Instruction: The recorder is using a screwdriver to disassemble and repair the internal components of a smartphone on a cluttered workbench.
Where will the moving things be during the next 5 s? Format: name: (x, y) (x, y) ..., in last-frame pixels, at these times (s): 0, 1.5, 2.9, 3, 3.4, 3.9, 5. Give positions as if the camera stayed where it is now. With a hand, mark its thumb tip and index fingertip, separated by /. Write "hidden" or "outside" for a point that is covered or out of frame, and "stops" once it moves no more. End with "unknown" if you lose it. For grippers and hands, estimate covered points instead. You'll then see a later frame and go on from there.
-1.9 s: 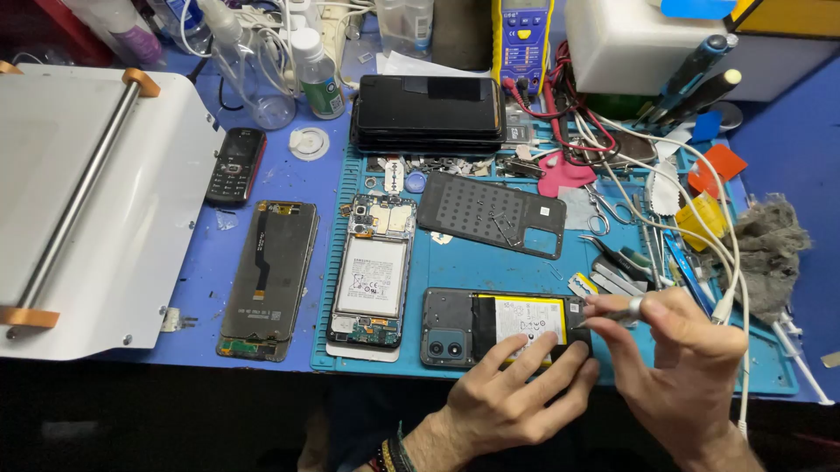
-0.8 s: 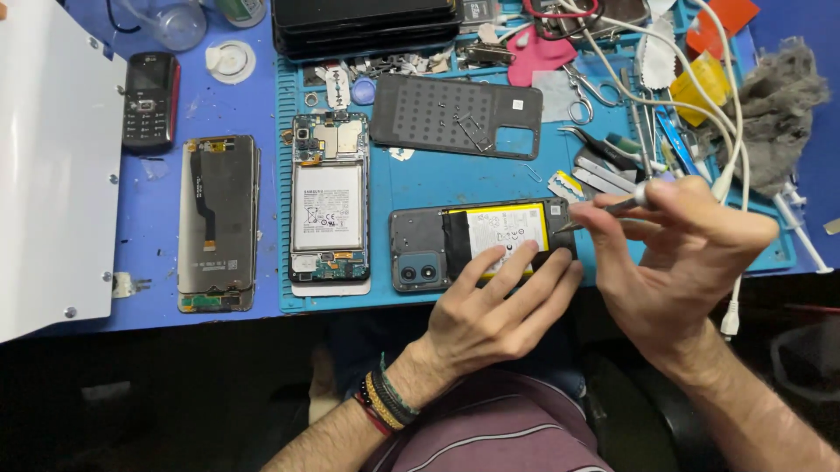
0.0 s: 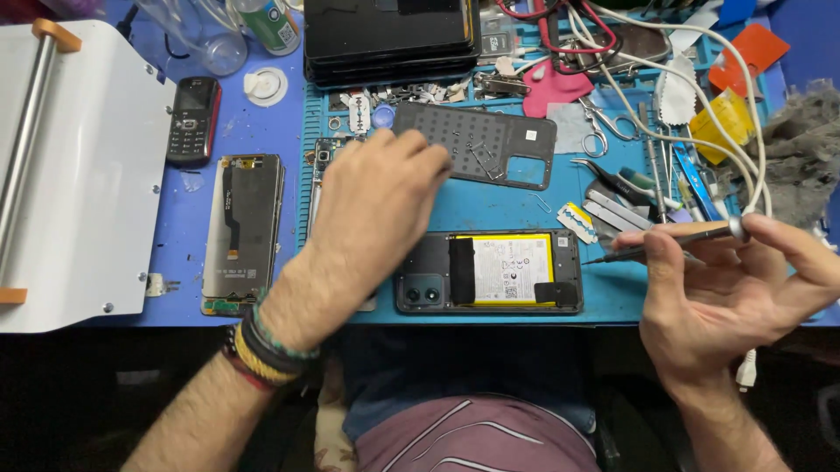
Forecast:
black precision screwdriver with silver cap: (669, 243) (666, 247) (671, 221) (666, 232) (646, 244) (635, 246) (635, 254)
left hand: (440, 170)/(432, 165) (474, 120)/(470, 131) (592, 248)/(587, 232) (596, 251)/(592, 226) (601, 307)/(586, 266) (598, 311)/(577, 264) (580, 325)/(561, 236)
right hand: (657, 230)/(763, 228) (657, 243)/(763, 229) (650, 221)/(777, 201) (631, 230)/(740, 207) (622, 251)/(746, 240) (593, 276)/(709, 244) (594, 263)/(650, 235)

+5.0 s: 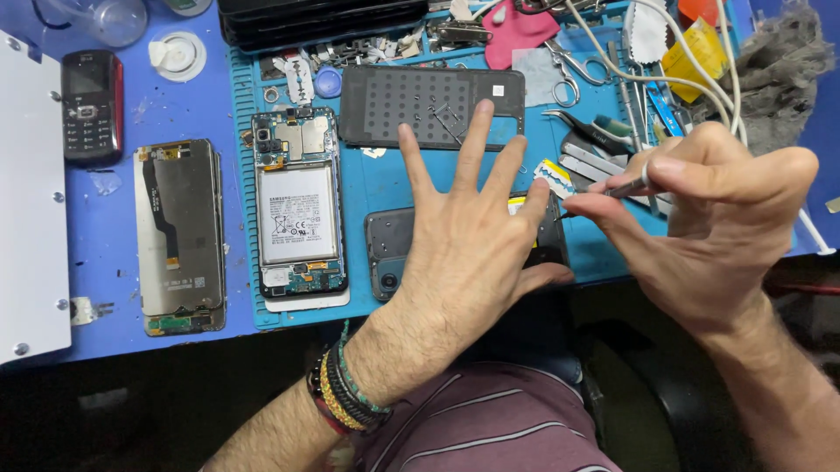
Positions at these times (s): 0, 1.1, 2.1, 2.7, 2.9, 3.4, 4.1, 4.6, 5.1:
black precision screwdriver with silver cap: (617, 191) (621, 193) (600, 191) (606, 204) (608, 196) (615, 187) (605, 181) (644, 183) (632, 186)
left hand: (563, 272)/(538, 180) (570, 274)/(538, 182) (569, 276)/(538, 186) (568, 274)/(539, 190) (567, 273)/(539, 186) (571, 271)/(540, 181) (564, 267)/(551, 203) (523, 251)/(503, 194) (403, 100)/(399, 94)
right hand: (574, 206)/(632, 169) (578, 214)/(703, 163) (591, 222)/(657, 164) (577, 226)/(667, 179) (593, 214)/(662, 170) (592, 211)/(683, 163) (578, 203)/(670, 150) (617, 189)/(731, 162) (608, 189)/(708, 166)

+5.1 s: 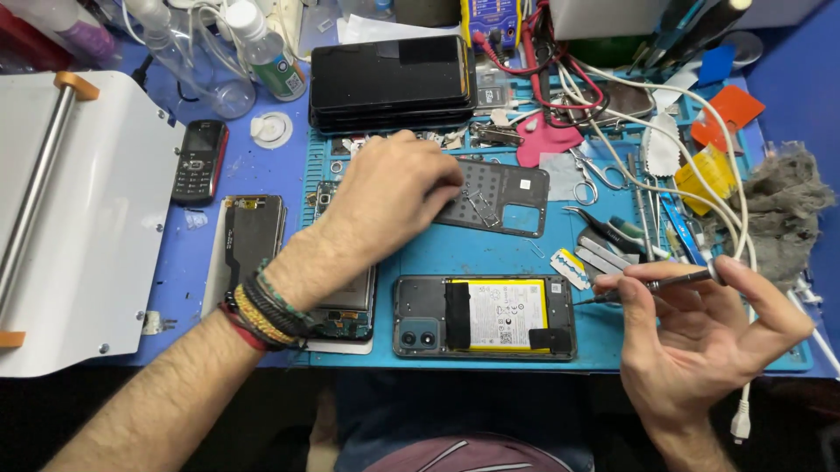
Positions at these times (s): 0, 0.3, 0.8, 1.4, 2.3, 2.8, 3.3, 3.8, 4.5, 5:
black precision screwdriver with silver cap: (651, 286) (646, 289) (641, 288) (642, 293) (643, 310) (648, 305) (639, 292) (640, 257) (612, 265) (605, 256)
left hand: (450, 190)/(447, 185) (450, 177)/(442, 176) (448, 183)/(441, 193) (445, 178)/(443, 175) (550, 317)/(547, 312) (549, 317)/(553, 308) (552, 297)/(550, 294) (544, 302)/(575, 270) (541, 310)/(572, 272) (587, 370)/(549, 274)
right hand: (630, 286)/(720, 277) (624, 289)/(722, 274) (621, 290)/(715, 272) (622, 290)/(718, 279) (616, 309)/(731, 304) (606, 303)/(743, 292) (602, 301)/(726, 284) (622, 257)/(732, 242) (590, 273)/(663, 250) (603, 268)/(665, 237)

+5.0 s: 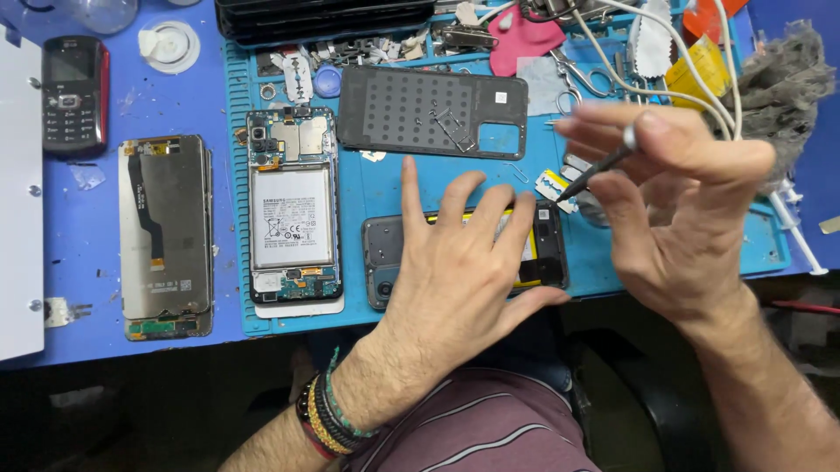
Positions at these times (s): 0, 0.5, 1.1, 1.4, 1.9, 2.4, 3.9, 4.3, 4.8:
black precision screwdriver with silver cap: (595, 169) (608, 184) (603, 178) (601, 176) (597, 191) (592, 195) (608, 193) (678, 204) (653, 210)
left hand: (565, 293)/(527, 196) (557, 290)/(527, 188) (555, 289)/(522, 191) (556, 290)/(521, 195) (559, 304)/(522, 210) (556, 303)/(522, 203) (553, 292)/(535, 188) (550, 285)/(516, 194) (407, 114)/(394, 108)
right hand: (589, 184)/(670, 140) (565, 196)/(679, 159) (588, 197)/(686, 150) (589, 193)/(686, 150) (587, 216)/(663, 163) (571, 221)/(652, 165) (584, 200)/(691, 168) (673, 183)/(791, 190) (637, 194)/(754, 194)

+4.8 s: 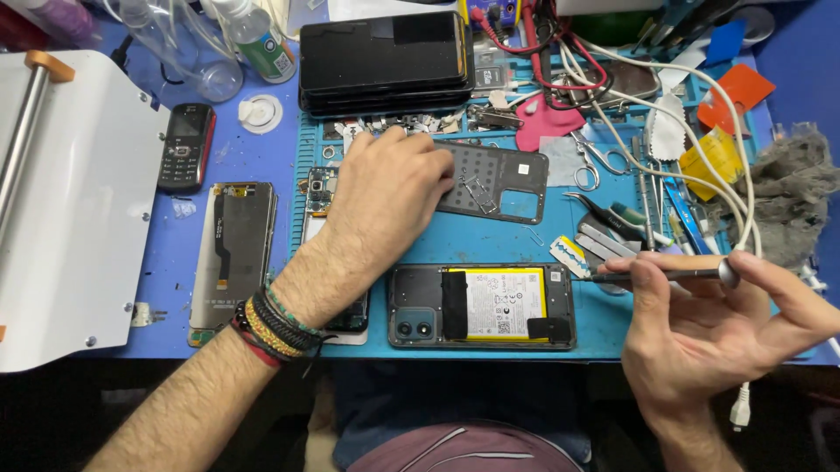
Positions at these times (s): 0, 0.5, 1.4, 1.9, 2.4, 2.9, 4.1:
black precision screwdriver with silver cap: (659, 275) (655, 274) (664, 278) (678, 292) (699, 297) (662, 278) (601, 253)
left hand: (446, 176)/(435, 171) (453, 172)/(449, 174) (436, 153)/(435, 155) (534, 308)/(532, 305) (556, 318)/(560, 308) (559, 293)/(554, 284) (578, 359)/(551, 264)
right hand: (646, 260)/(747, 268) (645, 264)/(751, 266) (655, 262)/(756, 268) (655, 293)/(797, 267) (685, 290)/(788, 249) (616, 257)/(763, 252) (580, 258)/(672, 238)

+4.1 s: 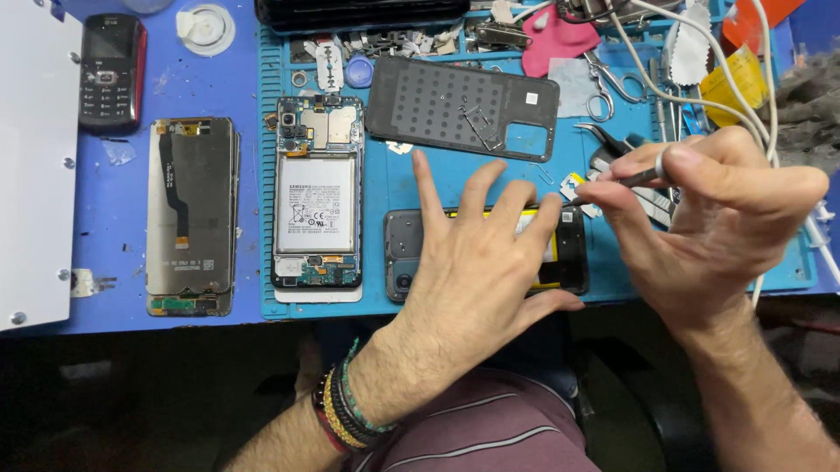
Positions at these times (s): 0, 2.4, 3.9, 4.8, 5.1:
black precision screwdriver with silver cap: (617, 185) outside (610, 200) (586, 211) (579, 211)
left hand: (578, 300)/(555, 200) (236, 457)/(249, 436) (539, 296)/(528, 220) (541, 314)/(531, 230) (541, 307)/(531, 226)
right hand: (589, 192)/(707, 164) outside/(803, 293) (586, 210)/(684, 195) (550, 230)/(630, 195) (553, 223)/(615, 200)

